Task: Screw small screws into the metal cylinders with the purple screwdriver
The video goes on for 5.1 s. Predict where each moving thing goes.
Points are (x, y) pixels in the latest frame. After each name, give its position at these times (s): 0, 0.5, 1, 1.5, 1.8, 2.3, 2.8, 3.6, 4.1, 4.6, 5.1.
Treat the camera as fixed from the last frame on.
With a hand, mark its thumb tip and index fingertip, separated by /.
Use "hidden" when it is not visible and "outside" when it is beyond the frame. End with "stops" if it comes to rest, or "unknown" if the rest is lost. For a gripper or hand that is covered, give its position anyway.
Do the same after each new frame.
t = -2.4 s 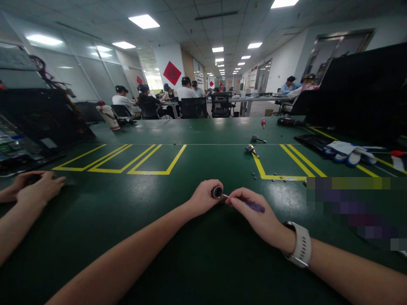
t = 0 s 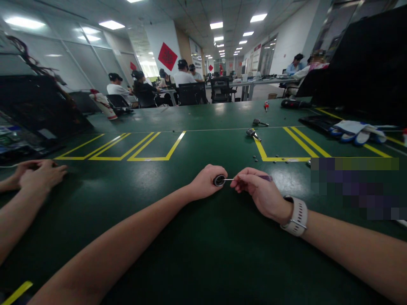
purple screwdriver: (254, 179) (258, 179) (255, 184) (247, 195) (248, 190) (251, 186) (250, 189) (249, 186) (254, 179) stops
right hand: (239, 176)/(238, 180) (243, 174)/(241, 182) (236, 180)/(237, 193) (232, 188)/(228, 194) (231, 184)/(230, 193) (234, 180)/(231, 188) (233, 183)/(231, 191) (232, 181)/(230, 189) (237, 174)/(234, 183) (237, 173)/(235, 181) (235, 176)/(233, 185)

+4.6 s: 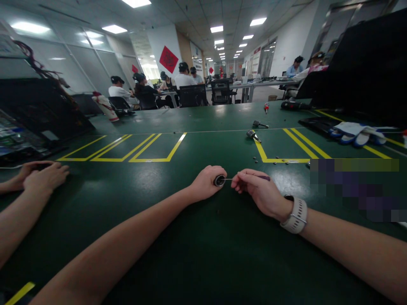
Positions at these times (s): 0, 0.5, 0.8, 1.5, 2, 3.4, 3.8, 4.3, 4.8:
purple screwdriver: (254, 179) (254, 181) (255, 180) (257, 182) (254, 187) (247, 185) (250, 181) (252, 176) (250, 184)
right hand: (238, 174)/(235, 182) (236, 177)/(233, 185) (239, 176)/(236, 185) (239, 178)/(239, 189) (236, 181)/(234, 191) (231, 181)/(228, 187) (234, 177)/(229, 183) (236, 173)/(233, 180) (233, 180)/(231, 188)

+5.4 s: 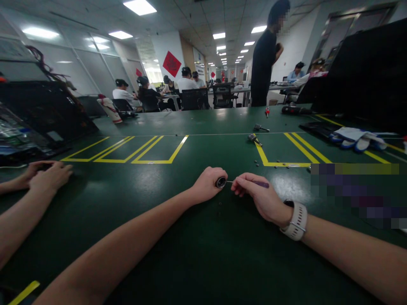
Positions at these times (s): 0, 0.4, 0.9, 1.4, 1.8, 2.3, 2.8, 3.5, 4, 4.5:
purple screwdriver: (253, 183) (255, 181) (253, 185) (254, 187) (261, 181) (260, 179) (248, 210) (264, 164) (266, 155) (258, 160)
metal cylinder with black stem: (221, 182) (220, 183) (219, 181) (216, 182) (214, 189) (203, 189) (155, 164) (159, 164) stops
left hand: (224, 184)/(224, 184) (223, 185)/(224, 185) (223, 184)/(223, 184) (219, 190)/(223, 184) (217, 197)/(223, 196) (227, 207)/(225, 207) (177, 164)/(176, 168) (177, 164)/(176, 165) (190, 167)/(190, 164) (194, 169)/(193, 167)
right hand: (236, 178)/(235, 186) (239, 177)/(239, 187) (237, 183)/(238, 193) (235, 186)/(238, 197) (242, 177)/(244, 187) (244, 172)/(245, 181) (228, 201)/(230, 213) (251, 158)/(248, 161) (259, 154)/(258, 152) (252, 160)/(254, 156)

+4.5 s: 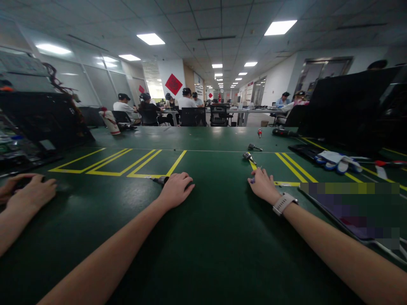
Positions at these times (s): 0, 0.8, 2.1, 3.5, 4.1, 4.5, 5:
purple screwdriver: (254, 179) (249, 167) (250, 205) (257, 194) (238, 262) (263, 216) (260, 216)
metal cylinder with black stem: (247, 156) (247, 158) (236, 189) (206, 191) (206, 193) (209, 206) (212, 211)
left hand: (194, 186)/(193, 184) (193, 187)/(193, 186) (227, 202)/(229, 185) (214, 200)/(210, 189) (215, 199)/(212, 187) (219, 212)/(217, 195) (227, 231)/(228, 207)
right hand: (249, 179)/(250, 175) (246, 166)/(249, 162) (252, 198)/(248, 202) (253, 192)/(252, 189) (231, 267)/(227, 265) (245, 214)/(244, 231) (242, 215)/(245, 234)

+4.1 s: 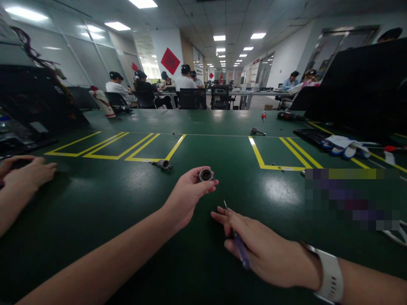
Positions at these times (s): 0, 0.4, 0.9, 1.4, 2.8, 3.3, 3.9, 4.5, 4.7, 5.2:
purple screwdriver: (238, 243) (267, 200) (263, 200) (265, 196) (267, 204) (268, 202) (283, 223) (268, 261) (266, 262) (268, 266)
metal cylinder with black stem: (206, 175) (213, 188) (221, 201) (222, 202) (230, 213) (223, 202) (221, 200) (224, 208) stops
left hand: (215, 182)/(212, 170) (219, 196)/(217, 179) (228, 214)/(229, 190) (228, 215)/(229, 192) (234, 226)/(236, 205) (228, 214)/(229, 194) (224, 208)/(225, 190) (225, 214)/(229, 197) (226, 214)/(228, 197) (225, 211)/(224, 204)
right hand: (231, 248)/(227, 246) (247, 198)/(245, 214) (243, 199)/(246, 216) (247, 193)/(248, 210) (244, 203)/(247, 219) (247, 203)/(250, 217) (253, 216)/(250, 224) (240, 242)/(235, 240) (240, 243)/(234, 242) (239, 244)/(233, 245)

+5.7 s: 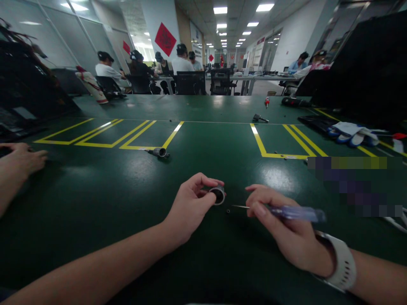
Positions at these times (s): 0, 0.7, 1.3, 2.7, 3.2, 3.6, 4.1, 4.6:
purple screwdriver: (287, 213) (262, 208) (270, 249) (264, 197) (255, 201) (270, 224) (264, 235) (264, 245)
metal cylinder with black stem: (217, 196) (216, 190) (220, 194) (213, 187) (213, 184) (215, 187) (222, 196) (220, 198)
left hand: (220, 194)/(218, 188) (219, 191)/(219, 179) (224, 196)/(225, 182) (218, 191)/(217, 177) (218, 188)/(214, 176) (217, 190)/(218, 177) (223, 199)/(228, 187) (223, 197)/(229, 190)
right hand: (255, 206)/(250, 214) (241, 208)/(242, 218) (244, 228)/(236, 230) (242, 197)/(240, 206) (236, 200)/(236, 210) (245, 214)/(239, 222) (241, 217)/(233, 221) (238, 222)/(232, 224)

